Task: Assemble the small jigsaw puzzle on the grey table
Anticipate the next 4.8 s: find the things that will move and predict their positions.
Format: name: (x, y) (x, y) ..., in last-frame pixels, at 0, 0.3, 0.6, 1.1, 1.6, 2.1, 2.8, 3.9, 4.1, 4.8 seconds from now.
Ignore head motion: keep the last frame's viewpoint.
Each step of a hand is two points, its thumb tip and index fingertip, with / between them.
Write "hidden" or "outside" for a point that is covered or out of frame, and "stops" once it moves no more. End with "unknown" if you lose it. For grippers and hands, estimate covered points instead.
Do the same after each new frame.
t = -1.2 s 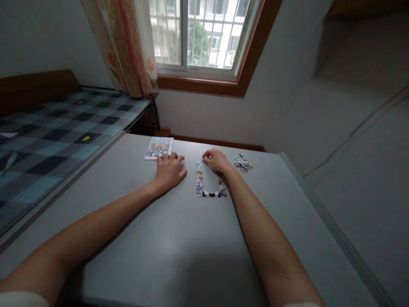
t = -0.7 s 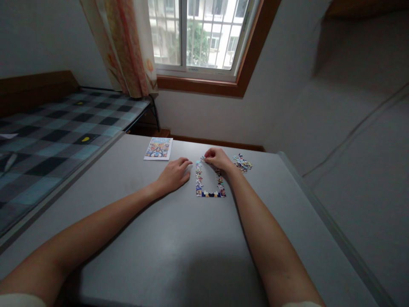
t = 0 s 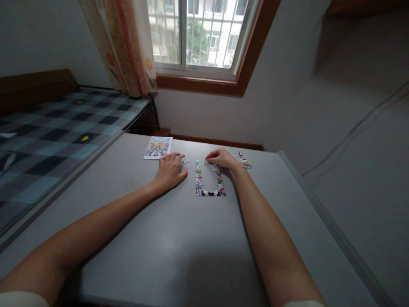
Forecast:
pale blue edge piece: (186, 161) (186, 161) (186, 161) (187, 161) (192, 157) (203, 160) (202, 160) (207, 161) (207, 161) (210, 159)
left hand: (186, 169)/(185, 158) (185, 168)/(183, 157) (184, 167)/(183, 159) (185, 167)/(184, 157) (190, 169)/(191, 157) (196, 179)/(201, 169) unknown
right hand: (208, 161)/(205, 161) (207, 161)/(206, 160) (205, 161)/(204, 160) (188, 163)/(187, 161) (194, 159)/(192, 157) (205, 160)/(202, 161) (205, 160)/(201, 160) (208, 164)/(208, 161) (209, 164)/(209, 161) (210, 159)/(209, 159)

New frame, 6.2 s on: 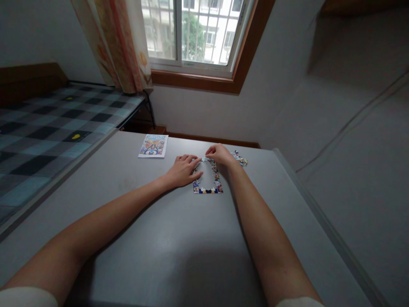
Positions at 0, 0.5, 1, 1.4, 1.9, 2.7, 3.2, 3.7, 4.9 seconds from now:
left hand: (202, 173)/(202, 161) (203, 174)/(203, 162) (202, 173)/(203, 162) (203, 174)/(204, 161) (204, 175)/(206, 161) (205, 174)/(206, 161) (195, 164)/(195, 159) (199, 167)/(197, 163) (195, 164)/(194, 160)
right hand: (207, 157)/(206, 157) (206, 158)/(204, 158) (209, 160)/(208, 159) (210, 160)/(208, 159) (210, 160)/(207, 159) (207, 160)/(205, 159) (207, 158)/(205, 158) (203, 161)/(205, 159) (217, 162)/(212, 160)

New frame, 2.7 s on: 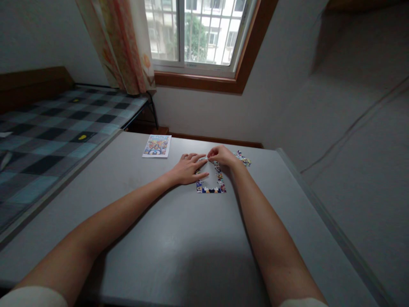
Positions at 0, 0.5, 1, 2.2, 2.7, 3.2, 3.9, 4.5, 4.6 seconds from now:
left hand: (208, 174)/(209, 161) (198, 164)/(198, 159) (202, 167)/(200, 163) (198, 164)/(197, 160) stops
right hand: (210, 160)/(207, 159) (210, 158)/(207, 158) (206, 161)/(207, 159) (220, 162)/(215, 160) (219, 164)/(212, 162) (228, 157)/(222, 154) (247, 159)/(244, 157) (243, 161)/(243, 159) (243, 161)/(245, 161)

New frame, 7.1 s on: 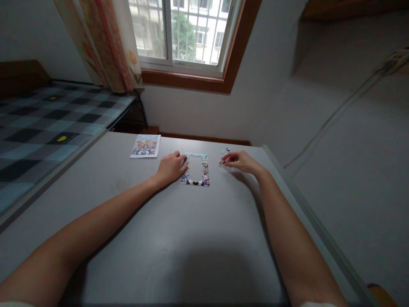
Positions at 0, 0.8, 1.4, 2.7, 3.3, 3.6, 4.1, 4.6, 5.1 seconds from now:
dark multicoloured puzzle piece: (222, 163) (205, 158) (206, 158) (192, 167) (190, 170) stops
left hand: (187, 162)/(186, 159) (187, 178)/(189, 163) (187, 181)/(190, 166) (187, 181)/(189, 164) (188, 181)/(189, 165) (189, 183)/(186, 173) stops
right hand: (224, 165)/(223, 164) (206, 160)/(203, 158) (206, 160)/(204, 158) (196, 167)/(193, 167) (192, 171)/(190, 172) (192, 172)/(191, 172) (193, 174)/(186, 175) (232, 151)/(228, 151) (244, 164)/(242, 163)

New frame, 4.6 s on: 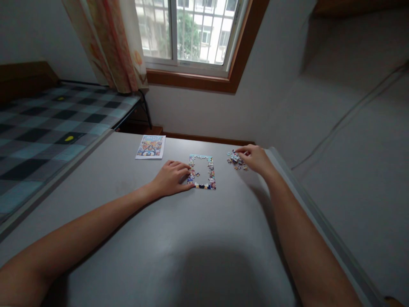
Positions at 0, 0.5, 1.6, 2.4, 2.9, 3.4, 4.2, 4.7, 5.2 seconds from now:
yellowish puzzle piece: hidden hidden (246, 167) (245, 160) (245, 153) (213, 155) (195, 164) stops
right hand: (239, 153)/(234, 153) (251, 167)/(248, 165) (246, 170)/(246, 168) (245, 162)/(245, 159) (244, 155)/(243, 152) (213, 157)/(213, 156) (199, 165)/(196, 164) stops

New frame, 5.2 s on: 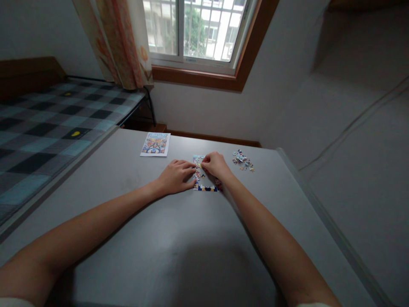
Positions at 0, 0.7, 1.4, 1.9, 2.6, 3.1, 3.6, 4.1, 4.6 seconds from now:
light patterned puzzle piece: hidden hidden (243, 157) (244, 154) (201, 162) (201, 163) (206, 160) (213, 164) (212, 164)
right hand: (204, 165)/(201, 166) (229, 146)/(227, 147) (241, 161)/(241, 157) (240, 155)/(245, 154) (205, 164)/(201, 164) (204, 164)/(199, 164) (207, 162)/(203, 159) (211, 163)/(213, 163) (214, 163)/(213, 163)

